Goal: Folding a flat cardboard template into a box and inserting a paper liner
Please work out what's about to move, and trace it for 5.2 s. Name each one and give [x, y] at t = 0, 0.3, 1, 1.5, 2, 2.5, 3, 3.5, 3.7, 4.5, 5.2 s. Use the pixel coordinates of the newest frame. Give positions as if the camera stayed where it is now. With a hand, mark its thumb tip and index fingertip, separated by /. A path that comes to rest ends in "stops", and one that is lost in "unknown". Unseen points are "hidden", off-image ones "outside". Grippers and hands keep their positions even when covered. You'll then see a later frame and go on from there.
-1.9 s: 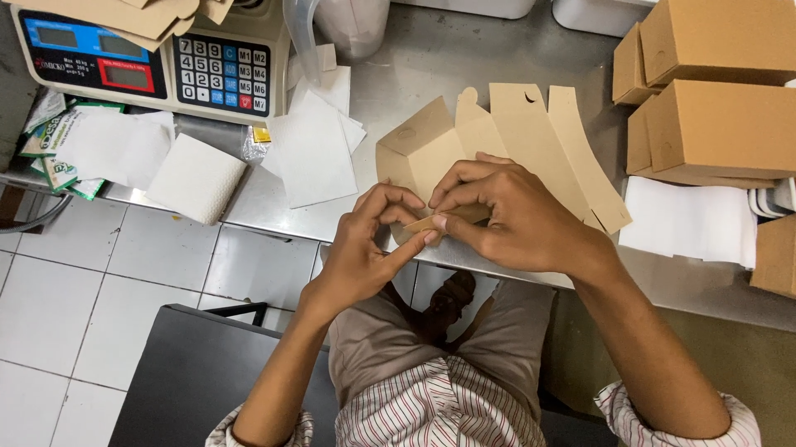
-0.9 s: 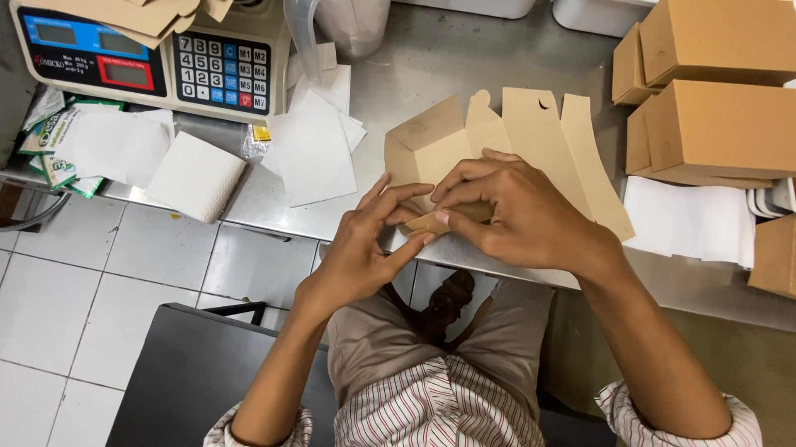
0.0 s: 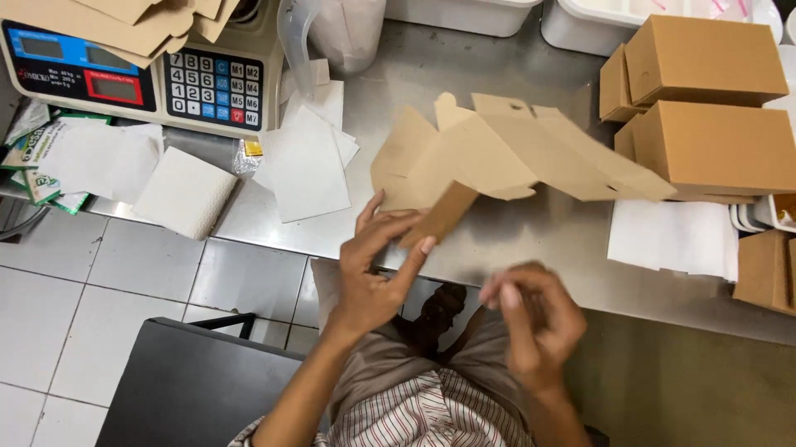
brown cardboard box template: [498, 161] [524, 190] [422, 188] [431, 202] [444, 185] [445, 184] [444, 183] [444, 187] [451, 201] [390, 151] [440, 176]
left hand: [433, 243]/[425, 220] [453, 261]/[458, 246] [442, 264]/[444, 248] [479, 243]/[470, 228] [477, 242]/[465, 217] [480, 249]/[464, 217] [485, 242]/[474, 217] [482, 238]/[477, 216] [479, 245]/[483, 215] [444, 261]/[438, 233] [473, 215]/[475, 206]
right hand: [513, 288]/[504, 284] [563, 249]/[566, 226] [506, 230]/[513, 229] [488, 234]/[504, 229] [489, 228]/[511, 238] [492, 225]/[512, 234] [503, 235]/[509, 239] [501, 261]/[528, 229] [475, 249]/[538, 200] [451, 157]/[472, 154] [493, 234]/[504, 223]

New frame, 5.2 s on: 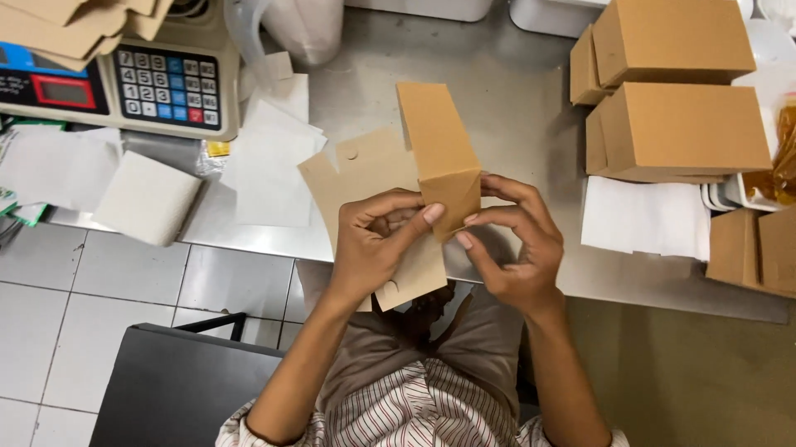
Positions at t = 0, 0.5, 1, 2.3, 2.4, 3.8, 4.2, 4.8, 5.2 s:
brown cardboard box template: [404, 174] [411, 171] [412, 173] [467, 202] [468, 202] [450, 192] [402, 174] [396, 160] [419, 146]
left hand: [439, 212]/[442, 202] [437, 215]/[438, 210] [435, 221]/[434, 217] [451, 290]/[470, 301] [438, 292]/[456, 301] [502, 238]/[472, 252] [464, 236]/[466, 215] [457, 218]/[455, 220] [457, 213]/[456, 212]
right hand: [460, 231]/[471, 218] [473, 225]/[484, 228] [475, 223]/[487, 226] [599, 207]/[550, 162] [611, 210]/[556, 163] [504, 232]/[504, 220] [505, 219]/[500, 205] [499, 224]/[498, 213] [514, 229]/[510, 224]

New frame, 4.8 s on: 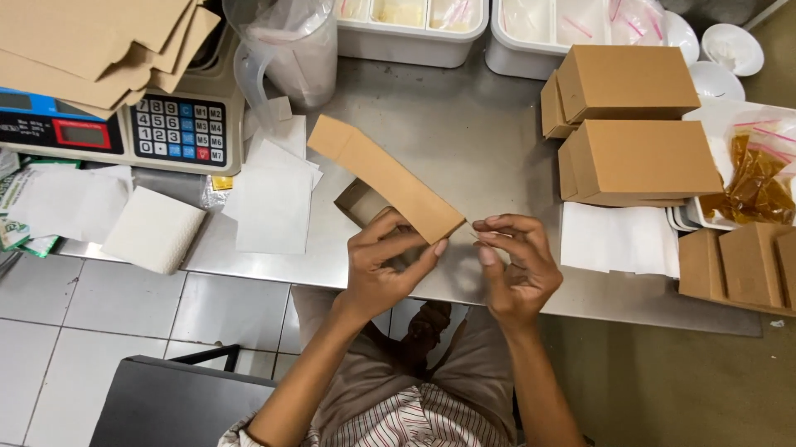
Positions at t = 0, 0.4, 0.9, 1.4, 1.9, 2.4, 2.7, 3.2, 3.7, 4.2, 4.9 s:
brown cardboard box template: [388, 189] [409, 176] [401, 190] [398, 197] [391, 195] [390, 197] [389, 194] [410, 187] [408, 187] [436, 210] [446, 218]
left hand: [444, 240]/[443, 242] [444, 235]/[444, 235] [453, 254]/[451, 255] [461, 255]/[459, 254] [454, 246]/[446, 243] [458, 250]/[453, 243] [462, 251]/[447, 237] [462, 237]/[462, 236] [479, 235]/[478, 236] [343, 210]/[298, 170] [374, 235]/[381, 232]
right hand: [483, 245]/[482, 235] [497, 249]/[493, 245] [480, 256]/[477, 251] [488, 240]/[488, 238] [467, 245]/[469, 238] [463, 250]/[466, 246] [458, 250]/[466, 238] [453, 243]/[485, 221] [453, 242]/[484, 223] [506, 208]/[506, 179] [430, 270]/[414, 252]

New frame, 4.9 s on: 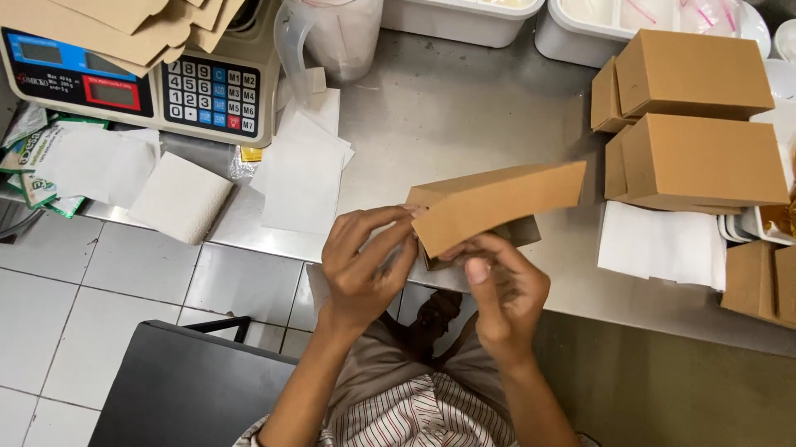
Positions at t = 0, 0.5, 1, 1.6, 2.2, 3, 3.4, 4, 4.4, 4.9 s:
brown cardboard box template: [491, 209] [509, 194] [517, 191] [523, 193] [520, 194] [526, 199] [523, 202] [467, 212] [464, 187] [457, 189]
left hand: [412, 221]/[422, 218] [422, 226]/[428, 219] [426, 224]/[429, 218] [455, 237]/[455, 221] [449, 238]/[452, 228] [446, 234]/[451, 227] [450, 236]/[439, 229] [397, 192]/[399, 178] [398, 156]/[378, 121] [414, 120]/[406, 89]
right hand: [471, 262]/[452, 241] [481, 241]/[493, 220] [476, 230]/[484, 225] [474, 232]/[477, 229] [475, 242]/[481, 236] [466, 249]/[474, 239] [469, 253]/[461, 239] [460, 259]/[449, 250] [440, 267]/[439, 274] [442, 269]/[440, 276]

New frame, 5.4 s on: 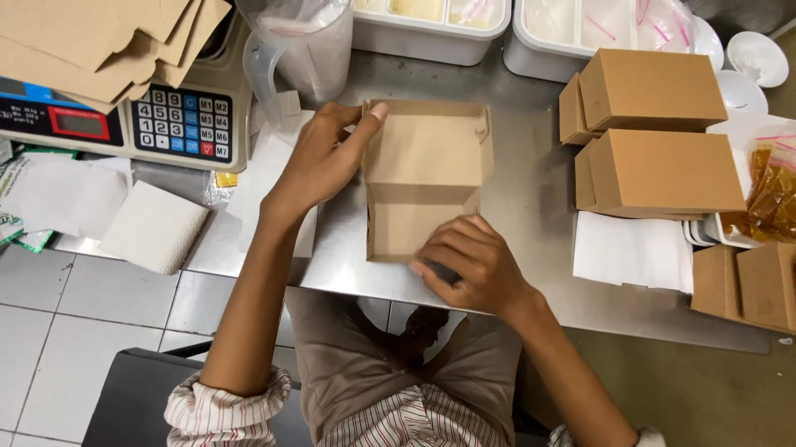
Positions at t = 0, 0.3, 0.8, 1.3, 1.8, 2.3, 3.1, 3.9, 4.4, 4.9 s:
brown cardboard box template: [427, 183] [427, 136] [439, 113] [448, 109] [449, 103] [428, 121] [433, 108] [439, 106] stops
left hand: [380, 109]/[373, 120] [376, 65]/[377, 84] [391, 37]/[395, 88] [393, 54]/[394, 83] [397, 59]/[389, 77] [396, 259]/[389, 233] [389, 244]/[372, 210] [387, 264]/[374, 282] [379, 263]/[367, 286] [379, 263]/[367, 285]
right hand: [415, 260]/[421, 262] [417, 205]/[421, 207] [426, 172]/[430, 177] [428, 169]/[428, 174] [434, 156]/[433, 154] [434, 178]/[424, 161] [404, 188]/[395, 187] [310, 221]/[305, 217] [290, 198]/[281, 187] [280, 178]/[272, 179]

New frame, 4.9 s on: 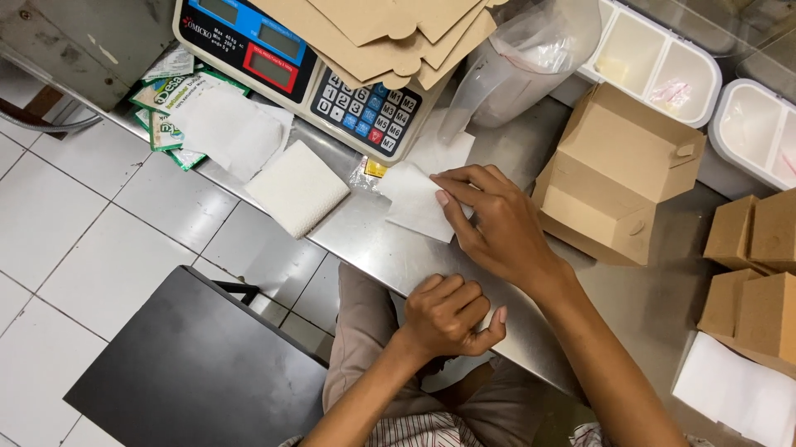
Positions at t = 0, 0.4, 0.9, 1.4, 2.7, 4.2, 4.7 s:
brown cardboard box template: [616, 178] [616, 178] [616, 178] [616, 178] [616, 178] [567, 314] [544, 310]
white paper liner sheet: [417, 196] [431, 194] [449, 209] [453, 241] [632, 369] [726, 397] [603, 362]
left hand: [499, 308]/[473, 321] [496, 309]/[480, 307] [437, 230]/[426, 227] [459, 265]/[456, 259] [579, 365]/[589, 314] [558, 422]/[581, 425] [572, 429]/[585, 436]
right hand: [444, 192]/[431, 187] [456, 192]/[442, 177] [500, 200]/[472, 182] [529, 213]/[508, 169] [641, 380]/[652, 333] [717, 401]/[720, 376] [638, 345]/[630, 334]

